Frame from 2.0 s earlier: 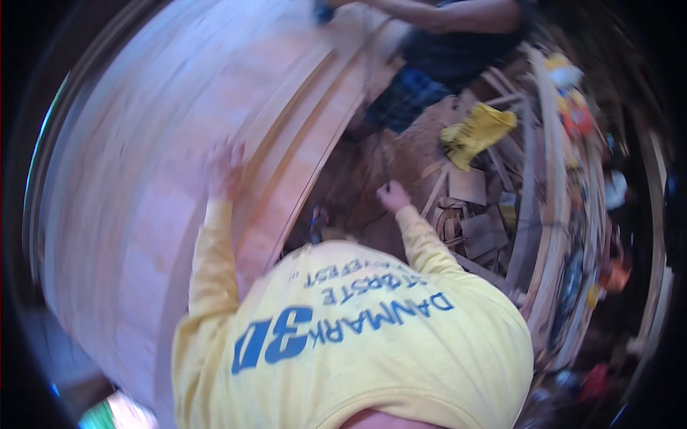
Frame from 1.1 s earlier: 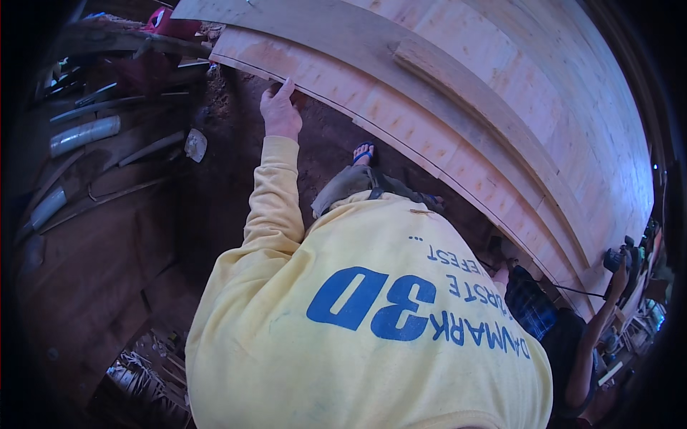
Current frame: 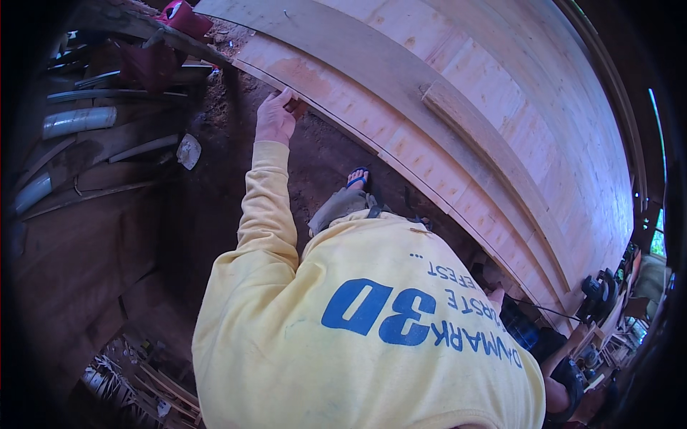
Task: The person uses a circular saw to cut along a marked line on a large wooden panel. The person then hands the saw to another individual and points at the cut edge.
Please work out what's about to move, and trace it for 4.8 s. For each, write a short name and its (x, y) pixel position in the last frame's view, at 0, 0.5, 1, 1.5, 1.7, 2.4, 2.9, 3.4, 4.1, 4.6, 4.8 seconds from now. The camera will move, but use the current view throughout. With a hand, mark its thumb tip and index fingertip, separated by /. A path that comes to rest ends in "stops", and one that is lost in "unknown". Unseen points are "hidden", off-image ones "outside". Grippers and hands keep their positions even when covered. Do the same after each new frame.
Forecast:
left hand: (285, 84)/(286, 83) (280, 72)/(278, 73) (506, 114)/(505, 94) (516, 136)/(523, 127) (513, 147)/(519, 136) (538, 177)/(538, 154) stops
right hand: (498, 280)/(493, 283) (490, 276)/(486, 277) (482, 283)/(479, 282) (487, 299)/(482, 300) (484, 299)/(479, 301) (486, 290)/(480, 292) (486, 287)/(482, 287) (477, 278)/(476, 279) (482, 277)/(478, 277) stops

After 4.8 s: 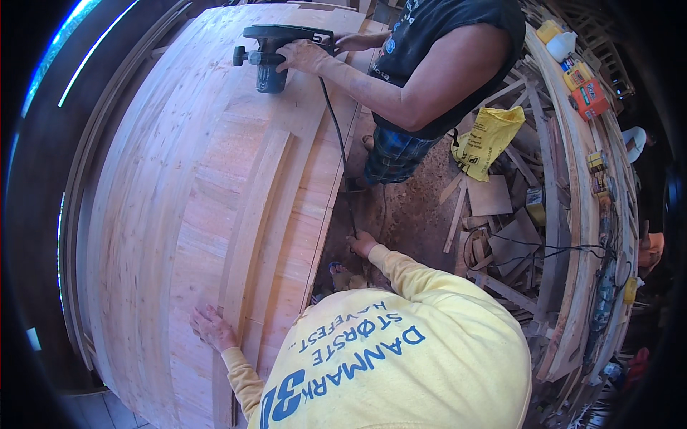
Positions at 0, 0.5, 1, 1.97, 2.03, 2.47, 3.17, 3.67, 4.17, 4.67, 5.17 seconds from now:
right hand: (346, 233)/(349, 234) (345, 233)/(349, 234) (345, 234)/(348, 234) (346, 234)/(349, 233) (346, 234)/(349, 233) (344, 234)/(348, 237) (342, 235)/(347, 235) (342, 232)/(348, 234) (347, 230)/(352, 229) (357, 225)/(366, 214) (318, 115)/(328, 95)

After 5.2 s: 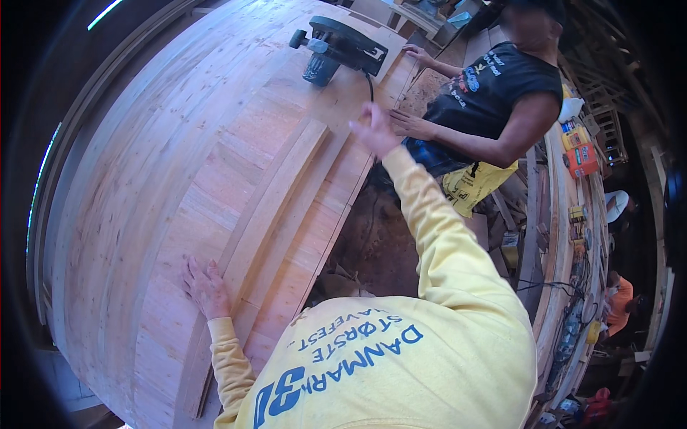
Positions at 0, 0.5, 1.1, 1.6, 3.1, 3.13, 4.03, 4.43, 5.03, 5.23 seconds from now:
blue circular saw with black cord: (333, 48) (335, 44) (344, 44) (342, 39) (277, 352) (263, 384) outside outside outside outside
left hand: (210, 261)/(189, 255) (208, 266)/(189, 262) (206, 268)/(187, 263) (209, 267)/(189, 261) (274, 378)/(268, 370) (283, 397)/(276, 387) outside outside outside outside
right hand: (351, 124)/(364, 108) (335, 68)/(347, 49) (367, 69)/(366, 70) (330, 66)/(338, 45) (301, 311)/(277, 291) (275, 360)/(254, 339) outside outside outside outside

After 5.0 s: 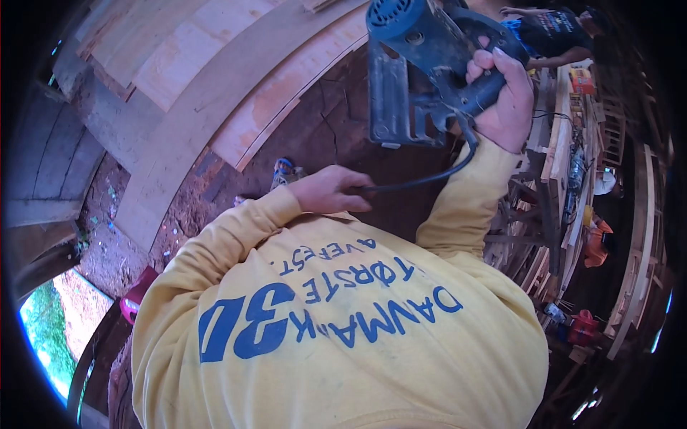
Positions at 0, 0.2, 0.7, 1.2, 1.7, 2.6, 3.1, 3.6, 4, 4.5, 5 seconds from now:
blue circular saw with black cord: (435, 66) (421, 104) (332, 199) (274, 208) (204, 226) (191, 204) (208, 191) (196, 200) (207, 199) (189, 196) (205, 185)
left hand: (359, 202)/(365, 186) (318, 212)/(321, 203) (279, 152)/(298, 150) (250, 207)/(248, 165) (178, 221)/(187, 183) (168, 199)/(181, 158) (188, 186)/(200, 144) (184, 190)/(191, 130) (173, 269)/(187, 251) (166, 190)/(174, 141) (189, 180)/(201, 144)
right hand: (499, 48)/(483, 35) (472, 85)/(463, 74) (374, 195)/(374, 174) (311, 234)/(317, 209) (223, 255)/(237, 231) (207, 247)/(220, 222) (230, 231)/(239, 206) (247, 223)/(242, 205) (248, 221)/(240, 205) (246, 221)/(244, 205) (233, 227)/(240, 210)

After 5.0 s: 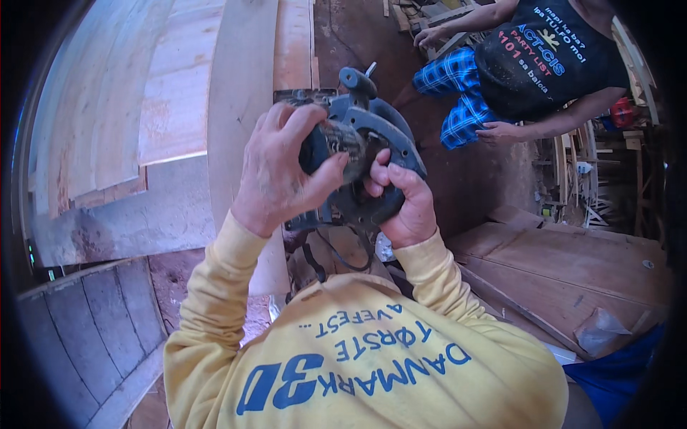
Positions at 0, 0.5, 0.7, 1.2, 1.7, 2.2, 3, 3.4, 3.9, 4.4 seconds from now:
blue circular saw with black cord: (346, 150) (354, 137) (354, 136) (350, 146) (352, 145) (354, 139) (361, 122) (367, 136) (354, 153) (355, 137)
left hand: (333, 153)/(321, 113) (346, 162)/(335, 111) (345, 168)/(327, 113) (341, 180)/(326, 125) (338, 178)/(328, 122) (341, 171)/(328, 116) (352, 148)/(320, 68) (362, 134)/(339, 60) (355, 120)/(336, 51) (353, 105)/(338, 42)
right hand: (395, 165)/(384, 151) (398, 171)/(385, 156) (392, 179)/(381, 164) (391, 190)/(386, 180) (391, 190)/(387, 180) (392, 184)/(388, 174) (401, 159)/(394, 149) (411, 146)/(402, 138) (406, 130)/(400, 121) (400, 114)/(397, 109)

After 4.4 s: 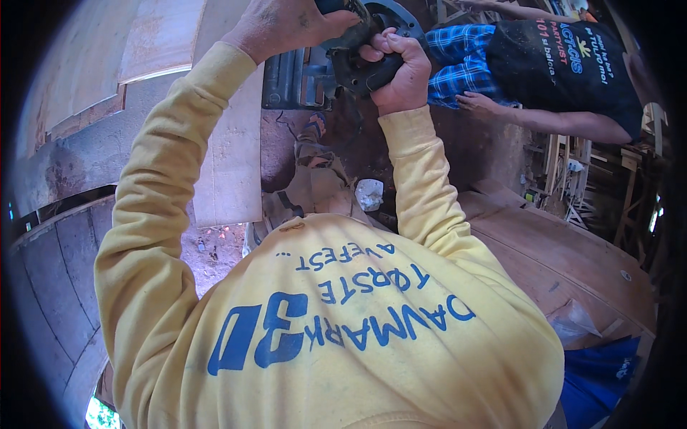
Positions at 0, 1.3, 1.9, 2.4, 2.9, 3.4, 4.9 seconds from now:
blue circular saw with black cord: (343, 48) (340, 13) (336, 20) (319, 31) (319, 12) (323, 11) (331, 1)
left hand: (346, 14)/outside outside outside outside outside outside outside
right hand: (395, 35)/(393, 32) (369, 17)/(369, 17) (350, 25)/(355, 29) (384, 1)/(383, 0) outside outside outside

